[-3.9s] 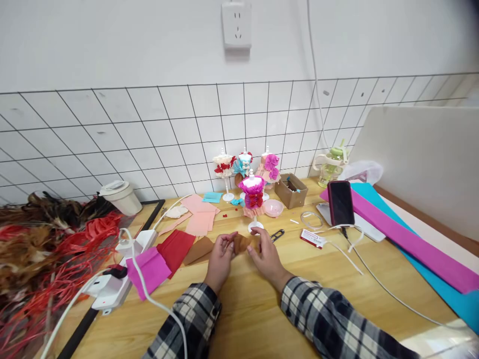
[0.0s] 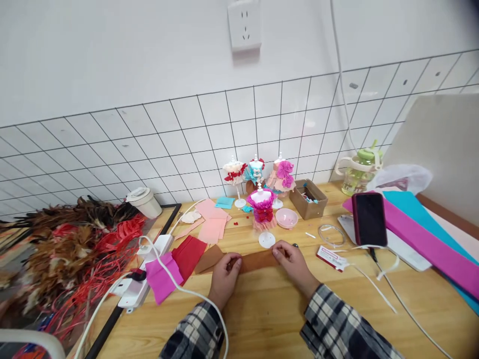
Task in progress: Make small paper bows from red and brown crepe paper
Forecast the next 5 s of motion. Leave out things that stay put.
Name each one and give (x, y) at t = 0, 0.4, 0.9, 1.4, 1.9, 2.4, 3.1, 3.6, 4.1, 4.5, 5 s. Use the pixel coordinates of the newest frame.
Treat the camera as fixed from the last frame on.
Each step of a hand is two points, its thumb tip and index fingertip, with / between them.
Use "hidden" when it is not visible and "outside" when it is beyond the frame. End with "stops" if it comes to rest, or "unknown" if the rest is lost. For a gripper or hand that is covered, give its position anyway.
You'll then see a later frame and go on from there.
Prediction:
brown crepe paper strip: (257, 260) (255, 263) (260, 270) (261, 289) (239, 271) (241, 272) (247, 272) (248, 280) (250, 280) stops
small black thread snips: (292, 246) (292, 246) (292, 246) (286, 253) (281, 258) (262, 271) stops
left hand: (241, 260)/(241, 259) (237, 268)/(234, 271) (251, 283)/(249, 283) (259, 298)/(256, 302) (240, 268)/(237, 252) (244, 266)/(244, 252) (250, 270)/(240, 246) (254, 276)/(239, 244) (256, 278)/(243, 245) (257, 279)/(246, 247) (259, 282)/(248, 249)
right hand: (272, 251)/(273, 256) (278, 240)/(277, 242) (280, 244)/(278, 244) (282, 248)/(279, 252) (281, 257)/(285, 256) (264, 263)/(262, 276) (266, 264)/(266, 277) stops

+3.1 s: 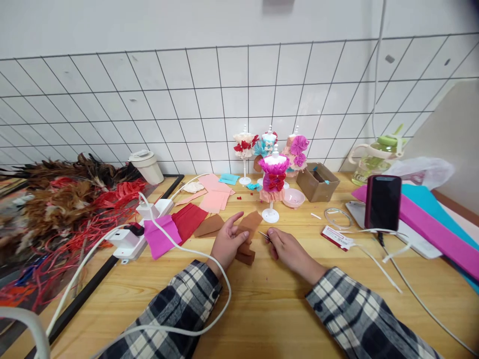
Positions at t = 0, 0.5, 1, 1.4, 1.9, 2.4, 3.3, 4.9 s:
brown crepe paper strip: (247, 236) (249, 243) (250, 243) (251, 243) (252, 246) (254, 244) (254, 242) (249, 244)
left hand: (252, 233)/(242, 213) (256, 237)/(241, 211) (258, 240)/(245, 213) (258, 240)/(248, 214) (260, 245)/(250, 217) (262, 248)/(254, 220) (260, 245)/(249, 217) (252, 241)/(241, 212)

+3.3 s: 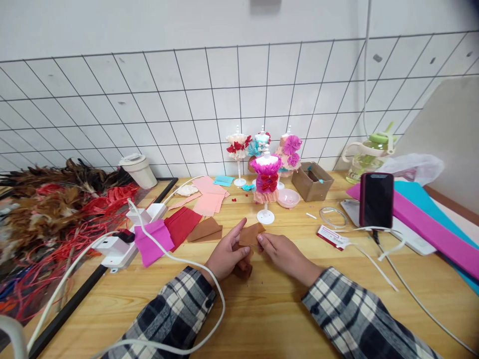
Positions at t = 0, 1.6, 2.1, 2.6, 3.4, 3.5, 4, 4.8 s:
left hand: (254, 248)/(244, 220) (247, 245)/(235, 214) (247, 241)/(234, 212) (244, 235)/(225, 206) (249, 243)/(231, 210) (250, 244)/(232, 210) (253, 253)/(235, 211) (251, 248)/(234, 208)

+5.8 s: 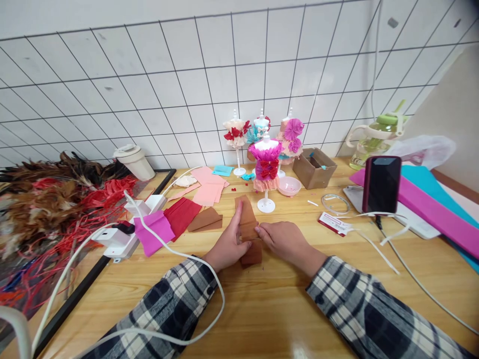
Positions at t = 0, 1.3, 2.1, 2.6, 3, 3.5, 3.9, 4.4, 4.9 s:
brown crepe paper strip: (249, 232) (252, 240) (250, 240) (251, 242) (251, 245) (250, 247) (251, 247) (252, 249) (251, 243)
left hand: (254, 244)/(240, 203) (255, 230)/(250, 234) (254, 230)/(252, 227) (253, 231)/(253, 230) (255, 233)/(256, 232) (254, 232)/(256, 233) (255, 235)/(257, 236) stops
right hand: (257, 230)/(262, 234) (264, 218)/(266, 234) (263, 220)/(263, 233) (263, 220)/(265, 233) (262, 221)/(264, 232) (261, 223)/(263, 235) stops

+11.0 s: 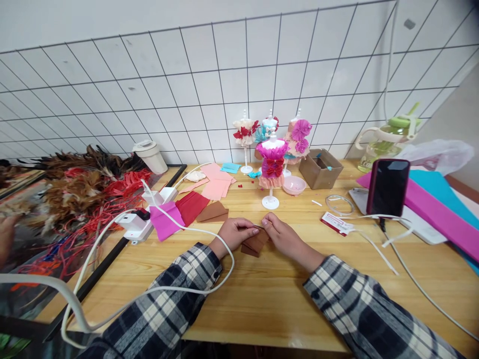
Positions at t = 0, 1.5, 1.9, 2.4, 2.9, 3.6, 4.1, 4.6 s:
small black thread snips: (263, 227) (262, 225) (262, 225) (261, 226) (261, 226) (262, 226) (265, 225) (275, 225)
left hand: (261, 231)/(258, 231) (257, 228)/(255, 228) (257, 227)/(254, 228) (258, 229)/(255, 230) (258, 229)/(256, 230) (256, 225)/(254, 226) (255, 225)/(255, 225) (248, 223)/(254, 219)
right hand: (263, 221)/(265, 228) (264, 220)/(266, 227) (264, 220)/(266, 227) (263, 220)/(266, 227) (262, 221)/(265, 227) (264, 220)/(266, 227) (264, 219)/(266, 225) (272, 224)/(273, 221)

